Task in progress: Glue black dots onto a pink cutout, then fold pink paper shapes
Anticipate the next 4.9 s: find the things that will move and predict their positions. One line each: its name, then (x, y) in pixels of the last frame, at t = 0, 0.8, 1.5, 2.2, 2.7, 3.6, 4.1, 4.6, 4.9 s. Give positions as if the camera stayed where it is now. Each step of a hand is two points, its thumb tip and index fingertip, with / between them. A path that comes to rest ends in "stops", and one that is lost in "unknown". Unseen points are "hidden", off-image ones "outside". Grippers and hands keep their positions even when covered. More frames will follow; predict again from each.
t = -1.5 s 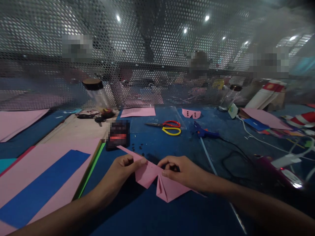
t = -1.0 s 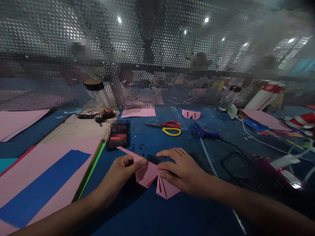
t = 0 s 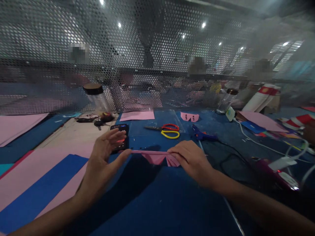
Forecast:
folded pink paper shape: (161, 157) (159, 167) (159, 167) (160, 166) (155, 165) stops
blue hot glue gun: (199, 135) (199, 132) (199, 132) (182, 152) (168, 168) (166, 171) (166, 171) (168, 171) (170, 170)
left hand: (130, 149)/(120, 129) (140, 168)/(141, 165) (140, 169)/(142, 168) (140, 166)/(143, 166) stops
right hand: (174, 154)/(169, 154) (201, 135)/(198, 128) (205, 136)/(201, 129) (179, 162)/(181, 162) (172, 178)/(171, 176) (172, 175)/(171, 174) (175, 176)/(173, 174) (177, 177)/(174, 174) (176, 177)/(176, 173)

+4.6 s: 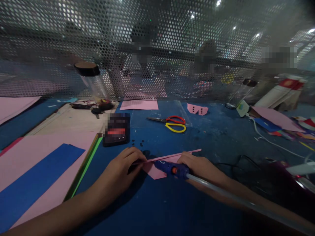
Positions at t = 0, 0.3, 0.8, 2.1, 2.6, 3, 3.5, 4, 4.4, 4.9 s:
folded pink paper shape: (159, 161) (159, 161) (159, 164) (164, 163) (164, 163) (164, 163) stops
blue hot glue gun: (174, 169) (176, 169) (179, 167) (184, 165) (186, 164) (188, 163) (190, 161) (191, 160) (191, 162) (206, 134)
right hand: (182, 174)/(179, 171) (181, 174)/(181, 170) (183, 174)/(184, 168) (190, 172)/(191, 167) (191, 171)/(193, 166) (196, 171)/(195, 165) (199, 169)/(199, 164) (199, 168)/(198, 162) (200, 168)/(198, 163) (206, 146)/(201, 136)

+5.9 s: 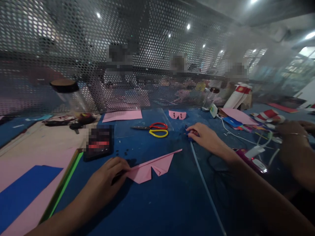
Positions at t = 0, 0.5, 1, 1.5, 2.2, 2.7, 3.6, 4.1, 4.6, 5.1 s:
left hand: (129, 172)/(131, 171) (125, 171)/(131, 172) (125, 171)/(135, 170) (125, 171)/(140, 168) (125, 172)/(142, 167) stops
right hand: (190, 134)/(187, 132) (166, 156)/(163, 157) (165, 155)/(163, 157) (162, 157)/(159, 158) (158, 157)/(151, 162) (157, 159)/(147, 164) (158, 158)/(150, 163) (158, 159)/(149, 164) (159, 158)/(152, 164) (161, 156)/(156, 163)

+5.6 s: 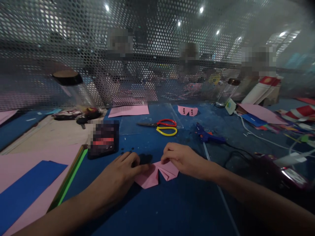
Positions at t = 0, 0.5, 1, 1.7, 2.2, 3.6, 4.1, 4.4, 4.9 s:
left hand: (135, 169)/(152, 168) (139, 165)/(154, 168) (138, 164)/(153, 168) (139, 165)/(150, 171) (135, 163)/(145, 173) (130, 167)/(138, 178) (126, 168)/(135, 179) stops
right hand: (169, 158)/(162, 164) (169, 158)/(161, 164) (168, 158)/(158, 165) (168, 158)/(161, 166) (169, 158)/(164, 165) (175, 157)/(170, 163) stops

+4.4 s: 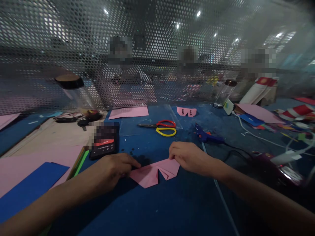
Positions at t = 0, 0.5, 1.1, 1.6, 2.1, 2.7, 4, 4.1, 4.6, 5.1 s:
folded pink paper shape: (157, 169) (157, 169) (157, 168) (158, 168) (157, 168) (157, 172) (156, 183) (156, 184) (156, 182) (153, 181)
left hand: (127, 167)/(135, 179) (129, 167)/(134, 178) (140, 169)/(146, 169) (140, 167)/(141, 170) (140, 167)/(141, 169) (143, 169)/(143, 175) (147, 178)/(152, 183) (146, 178)/(150, 184) (145, 177)/(147, 182) (146, 174)/(150, 179)
right hand: (176, 155)/(172, 162) (176, 155)/(172, 161) (169, 160)/(169, 160) (169, 159)/(170, 160) (169, 156)/(167, 159) (167, 161)/(167, 165) (162, 175)/(163, 177) (162, 175)/(163, 178) (167, 172)/(166, 175) (167, 173)/(164, 175)

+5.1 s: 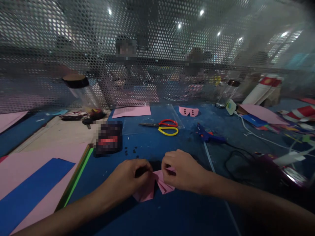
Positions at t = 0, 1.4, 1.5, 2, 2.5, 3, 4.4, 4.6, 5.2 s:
folded pink paper shape: (156, 179) (159, 173) (160, 171) (163, 164) (165, 148) (154, 161) (142, 157) stops
left hand: (149, 172)/(153, 177) (140, 170)/(141, 175) (139, 169)/(140, 174) (136, 164)/(138, 168) (133, 147)/(132, 140) (152, 159)/(154, 157) (151, 161)/(150, 165) (154, 163)/(152, 164) (156, 168)/(151, 166)
right hand: (169, 171)/(166, 173) (175, 165)/(173, 167) (175, 164)/(174, 166) (179, 156)/(178, 160) (181, 145)/(180, 148) (165, 161)/(162, 163) (163, 172)/(156, 172) (163, 175)/(157, 174) (162, 177)/(157, 174)

